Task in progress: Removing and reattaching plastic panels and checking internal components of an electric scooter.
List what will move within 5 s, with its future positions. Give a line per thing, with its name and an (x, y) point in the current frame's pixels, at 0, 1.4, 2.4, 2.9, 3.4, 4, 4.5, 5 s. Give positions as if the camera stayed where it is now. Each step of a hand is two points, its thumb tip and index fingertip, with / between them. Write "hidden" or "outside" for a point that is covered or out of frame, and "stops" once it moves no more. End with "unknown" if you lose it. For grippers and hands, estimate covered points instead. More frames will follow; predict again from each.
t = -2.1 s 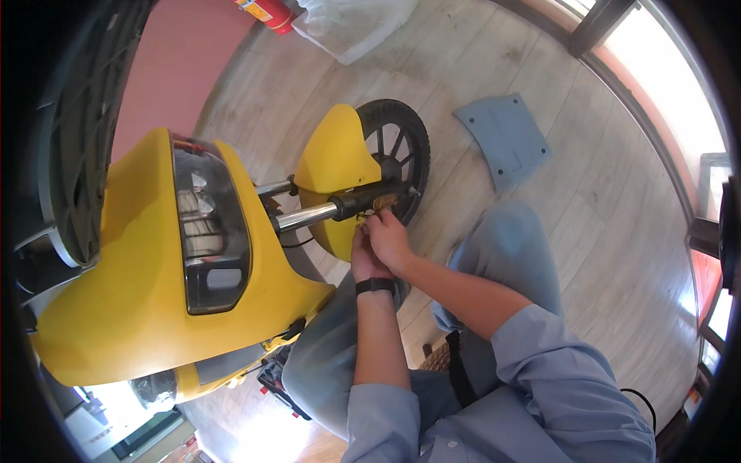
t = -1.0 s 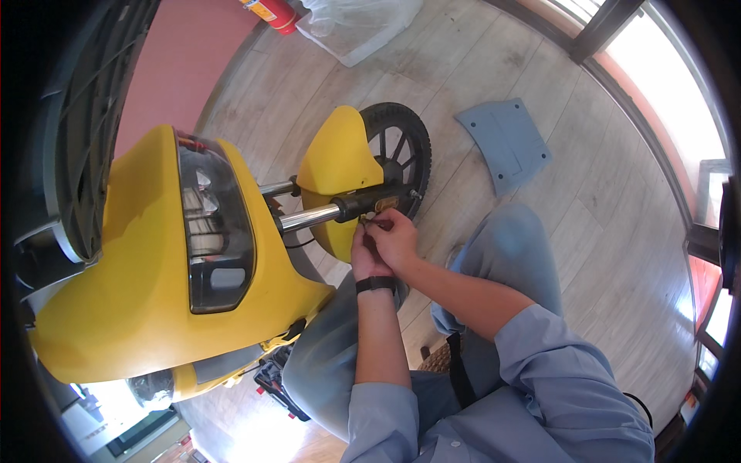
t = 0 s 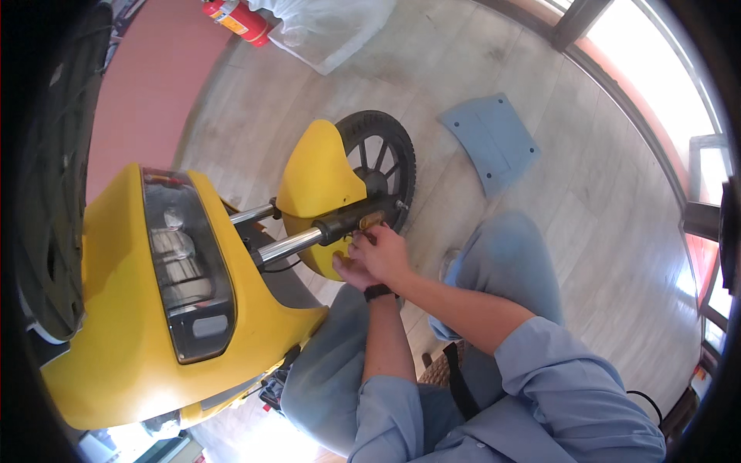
left hand: (332, 258)/(347, 239) (329, 255)/(345, 234) (329, 257)/(342, 240) (333, 254)/(346, 237) (334, 254)/(345, 235) (345, 241)/(354, 229) (342, 239)/(346, 232) (341, 236)/(353, 226)

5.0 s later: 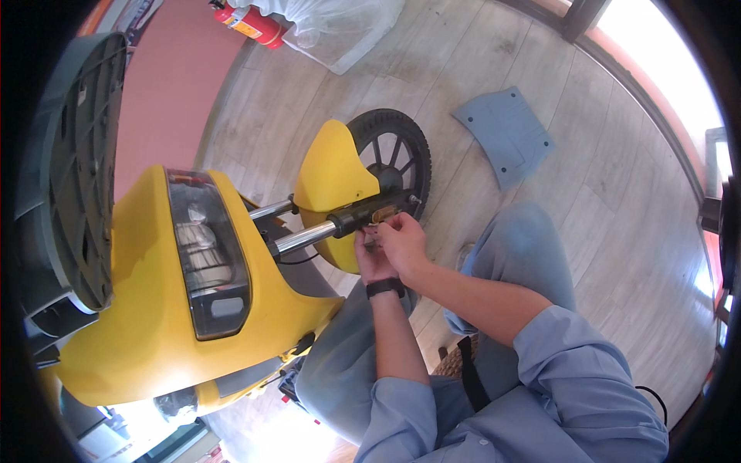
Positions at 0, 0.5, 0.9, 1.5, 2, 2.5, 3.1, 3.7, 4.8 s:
small metal hex key: (377, 225) (375, 223) (372, 225) (375, 218) (383, 198) hidden hidden hidden (353, 116)
small metal fender bolt: (369, 227) (369, 227) (366, 230) (365, 247) hidden hidden hidden hidden hidden
left hand: (356, 231)/(369, 221) (357, 228)/(370, 217) (355, 230)/(364, 221) (362, 231)/(361, 229) (381, 250)/(381, 253) (305, 410)/(310, 414) (382, 379)/(384, 381) (389, 387)/(392, 388) (339, 427)/(342, 425)
right hand: (381, 226)/(385, 230) (381, 225)/(384, 226) (380, 223)/(384, 224) (384, 216)/(381, 211) (399, 191)/(387, 197) (432, 155)/(428, 173) (499, 81)/(509, 98) (411, 88)/(408, 89) (341, 123)/(347, 124)

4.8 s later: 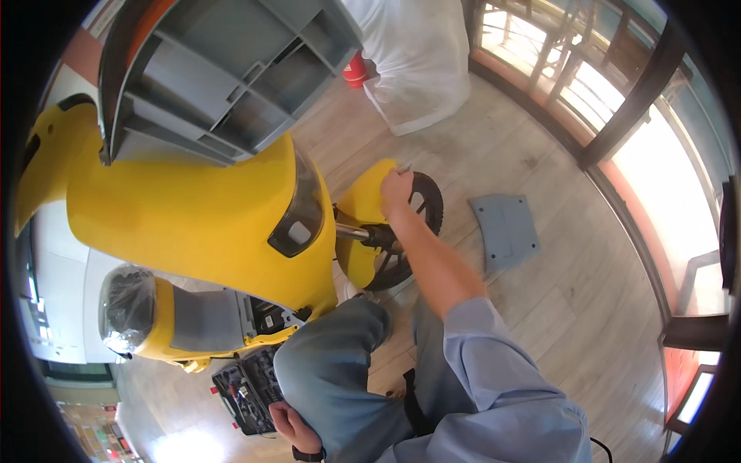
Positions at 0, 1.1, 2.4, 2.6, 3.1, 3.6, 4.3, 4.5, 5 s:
yellow plastic front fender: (365, 208) (355, 193) (514, 157) (570, 206) (535, 281) (509, 294) (495, 309) stops
small metal hex key: (405, 169) (404, 168) (576, 180) hidden hidden hidden hidden hidden (312, 255)
left hand: (290, 410)/(293, 411) (288, 407)/(292, 409) (288, 406)/(287, 402) (288, 404)/(292, 406) (290, 402)/(291, 403) (273, 405)/(271, 407) (315, 326)/(314, 324) (315, 326)/(311, 325) (328, 314)/(322, 313)
right hand: (396, 170)/(398, 173) (390, 162)/(391, 168) (563, 165)/(565, 168) (593, 218)/(599, 217) (514, 306)/(514, 306) (492, 290)/(496, 289) (274, 306)/(284, 302) (288, 294)/(304, 300) (315, 259)/(321, 274)

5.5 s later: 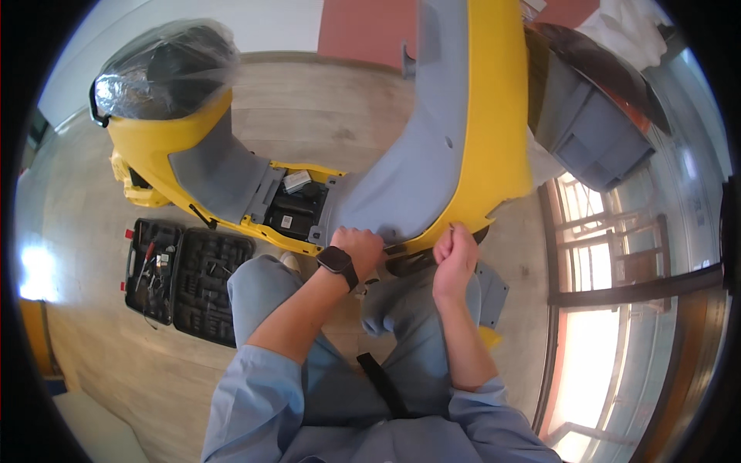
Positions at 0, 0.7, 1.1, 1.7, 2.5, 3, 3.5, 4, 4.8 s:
small metal hex key: (452, 227) (386, 267) (384, 261) stops
right hand: (459, 228)/(448, 247) (393, 264)/(383, 264) (391, 257)/(378, 259) (381, 258)/(380, 257) (386, 256)/(375, 261) stops

